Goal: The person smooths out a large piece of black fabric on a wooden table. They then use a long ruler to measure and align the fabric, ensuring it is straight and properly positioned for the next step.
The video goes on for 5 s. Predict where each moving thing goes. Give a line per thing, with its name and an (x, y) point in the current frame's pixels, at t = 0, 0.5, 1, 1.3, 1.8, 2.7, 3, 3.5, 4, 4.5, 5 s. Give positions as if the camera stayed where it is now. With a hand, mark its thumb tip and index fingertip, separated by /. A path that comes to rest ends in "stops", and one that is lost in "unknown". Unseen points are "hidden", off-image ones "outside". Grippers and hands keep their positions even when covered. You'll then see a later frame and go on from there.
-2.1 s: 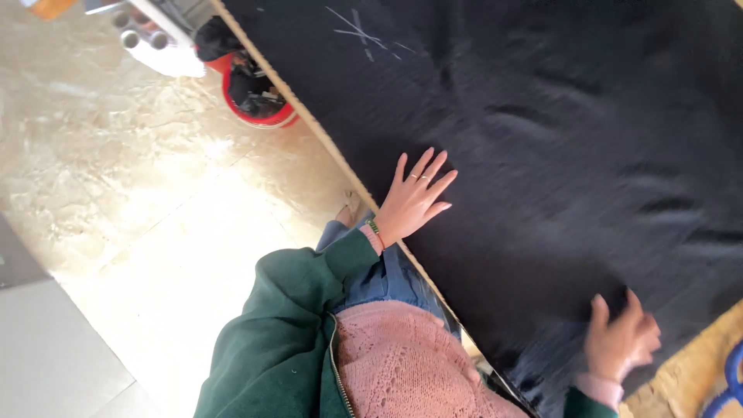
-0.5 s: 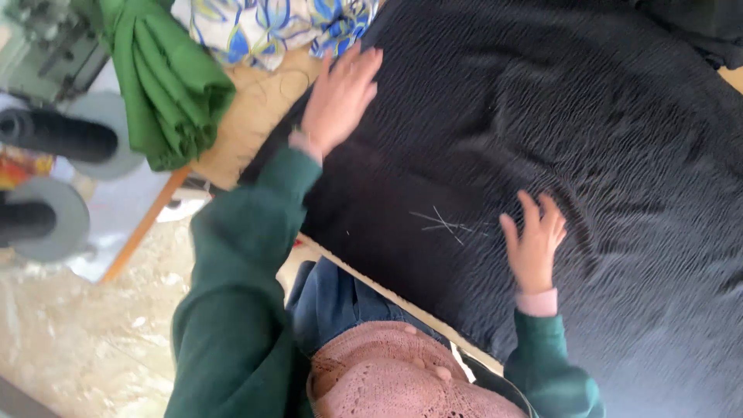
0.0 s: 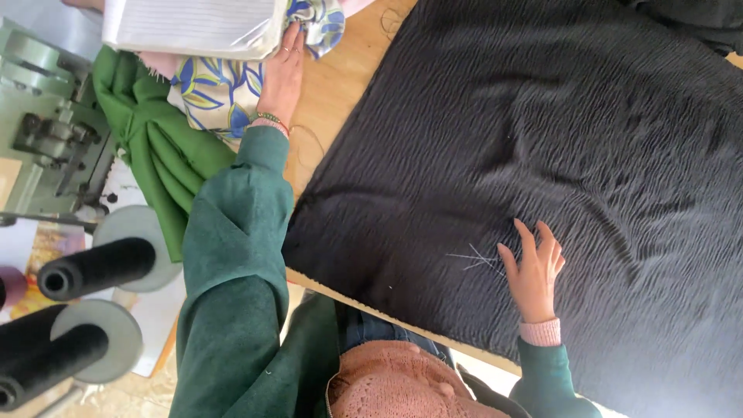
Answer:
large black crinkled fabric: (534, 197) (539, 199) (519, 169) (501, 146) (508, 169) (504, 138) (513, 133) (529, 123) (547, 175) (527, 192) (542, 210)
blue and white floral cloth: (238, 84) (250, 89) (269, 83) (272, 71) (277, 75) (276, 75) (280, 75) (275, 68) (264, 100) stops
left hand: (292, 73)/(305, 43) (340, 65)/(326, 43) (383, 65)/(373, 40) (387, 47)/(365, 28) (385, 64)/(369, 29) (380, 59)/(371, 29) (377, 57)/(371, 29) (364, 42)/(368, 23) (451, 195)/(453, 182) (341, 175)/(336, 167) (348, 218)/(331, 200)
right hand: (503, 248)/(518, 223) (493, 246)/(507, 222) (546, 35)/(547, 4) outside (531, 47)/(529, 34) outside unknown

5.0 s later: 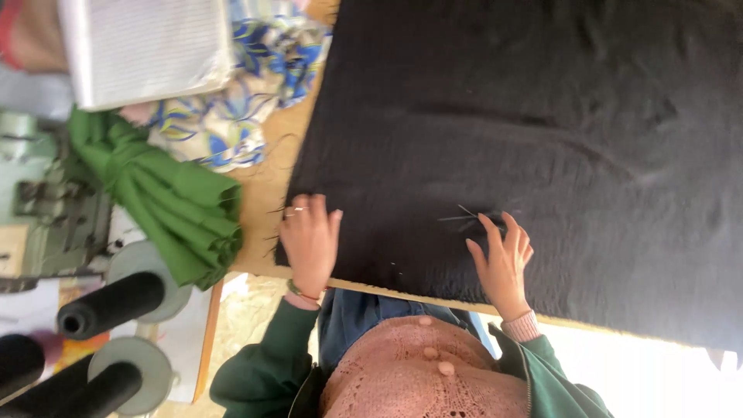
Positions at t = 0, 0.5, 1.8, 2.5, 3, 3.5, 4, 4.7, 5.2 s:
large black crinkled fabric: (522, 157) (545, 204) (605, 193) (573, 156) (537, 172) (541, 190) (536, 204) (536, 202) (535, 210)
left hand: (340, 212)/(320, 199) (416, 255)/(414, 248) (578, 292)/(578, 258) (573, 296)/(568, 262) (534, 275)/(520, 245) (417, 274)/(403, 262) (359, 230)/(347, 224) (302, 185)/(289, 188) (289, 184)/(283, 188)
right hand: (468, 242)/(482, 218) (557, 259)/(548, 252) (534, 197)/(536, 168) (461, 146)/(452, 124) (507, 197)/(493, 171) (507, 318)/(499, 288) (482, 323)/(477, 295) stops

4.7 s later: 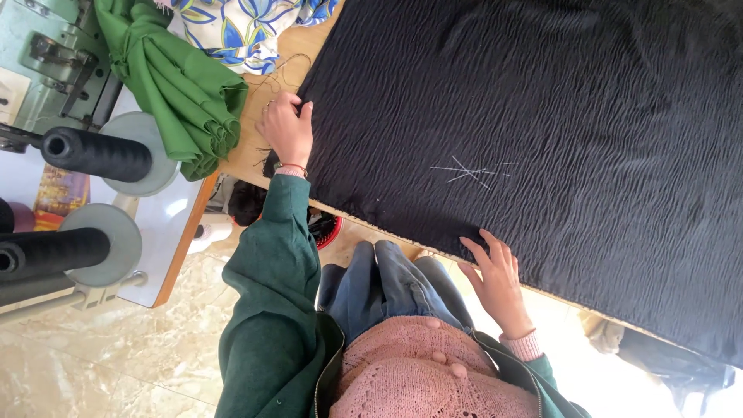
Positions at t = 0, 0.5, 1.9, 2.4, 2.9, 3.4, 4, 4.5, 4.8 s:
large black crinkled fabric: (534, 145) (532, 153) (581, 181) (622, 200) (634, 207) (630, 207) (617, 202) (675, 232) (656, 220)
left hand: (310, 107)/(298, 105) (299, 100)/(292, 101) (548, 271)/(556, 247) (657, 326)/(667, 314) (675, 318)/(679, 304) (687, 341)/(691, 329) (699, 341)/(700, 336) (713, 328)/(718, 297) (710, 327)/(717, 297)
right hand: (460, 265)/(462, 240) (461, 264)/(463, 239) (616, 306)/(613, 296) outside/(740, 341) outside/(739, 309) outside outside outside outside

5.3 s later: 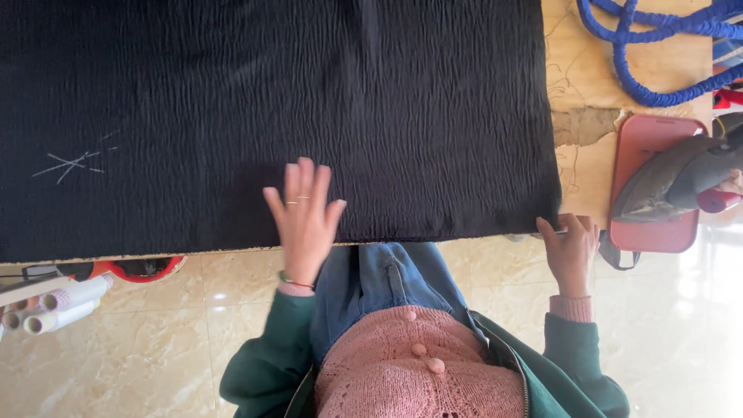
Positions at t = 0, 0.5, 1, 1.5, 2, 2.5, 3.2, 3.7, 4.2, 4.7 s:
large black crinkled fabric: (273, 116) (290, 121) (265, 127) (267, 130) (322, 128) (300, 117) (178, 103) (149, 88) (148, 112) (205, 101)
left hand: (343, 201)/(327, 168) (282, 195)/(254, 165) (281, 198)/(253, 168) (291, 198)/(258, 170) (420, 220)/(405, 181) (378, 214)/(357, 186) (9, 214)/outside outside (12, 216)/outside (323, 219)/(311, 175)
right hand: (538, 219)/(557, 227) (605, 170)/(620, 158) (554, 216)/(548, 210) (558, 215)/(554, 202) (465, 195)/(475, 169) (452, 196)/(456, 167) (359, 203)/(360, 172) (372, 190)/(375, 164) (336, 200)/(340, 171) (338, 208)/(340, 176)

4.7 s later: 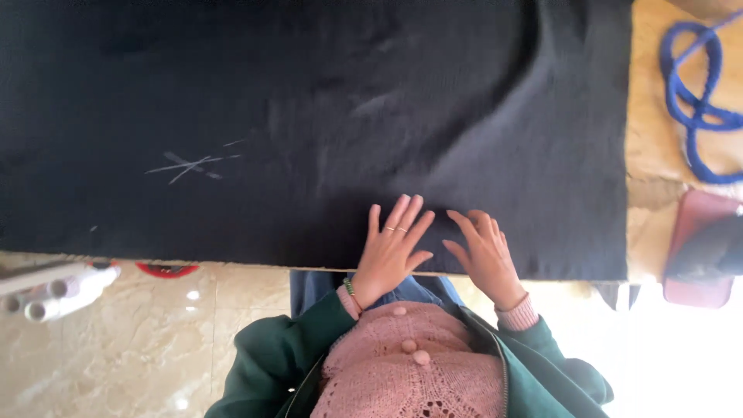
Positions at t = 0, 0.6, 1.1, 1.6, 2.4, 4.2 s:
large black crinkled fabric: (337, 128) (403, 145) (396, 164) (394, 164) (379, 111) (421, 143)
left hand: (433, 253)/(433, 213) (475, 246)/(479, 206) (489, 241)/(483, 238) (484, 249)/(485, 232) (476, 224)/(473, 185) (478, 277)/(469, 254)
right hand: (446, 244)/(449, 214) (583, 259)/(584, 248) (516, 249)/(508, 245) (549, 238)/(545, 229) (555, 165)/(549, 145) (590, 125)/(596, 122)

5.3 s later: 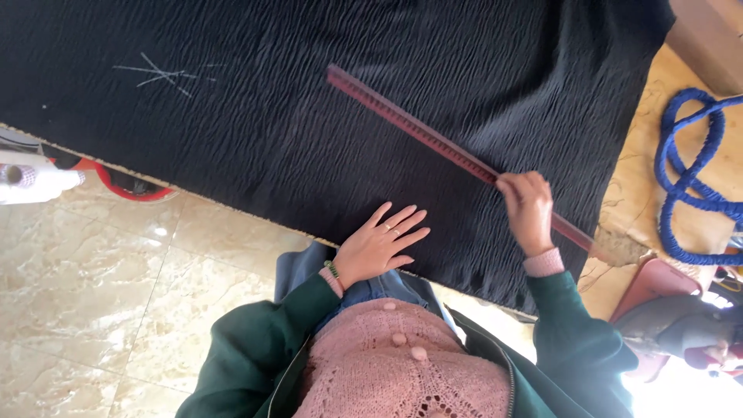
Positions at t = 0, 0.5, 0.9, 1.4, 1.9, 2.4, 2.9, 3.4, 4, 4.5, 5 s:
large black crinkled fabric: (371, 116) (367, 107) (364, 98) (338, 113) (358, 114) (327, 119) (314, 111) (305, 92) (190, 15) outside outside
long red transparent ruler: (476, 168) (571, 64) (576, 93) (536, 180) (530, 163) (399, 116) (329, 156) (463, 129) (353, 69) outside outside
left hand: (415, 260)/(432, 229) (413, 260)/(431, 229) (414, 259)/(431, 228) (386, 241)/(390, 203) (333, 234)/(319, 195) (310, 246)/(294, 209) (290, 247)/(274, 212) (277, 228)/(257, 191) (90, 152)/(59, 103) outside outside
right hand: (499, 182)/(501, 180) (577, 87)/(582, 89) (586, 120)/(588, 124) (549, 212)/(547, 216) (537, 213)/(537, 215) (421, 134)/(421, 138) (350, 170)/(350, 169) (461, 139)/(465, 140) (352, 72)/(359, 74) outside outside

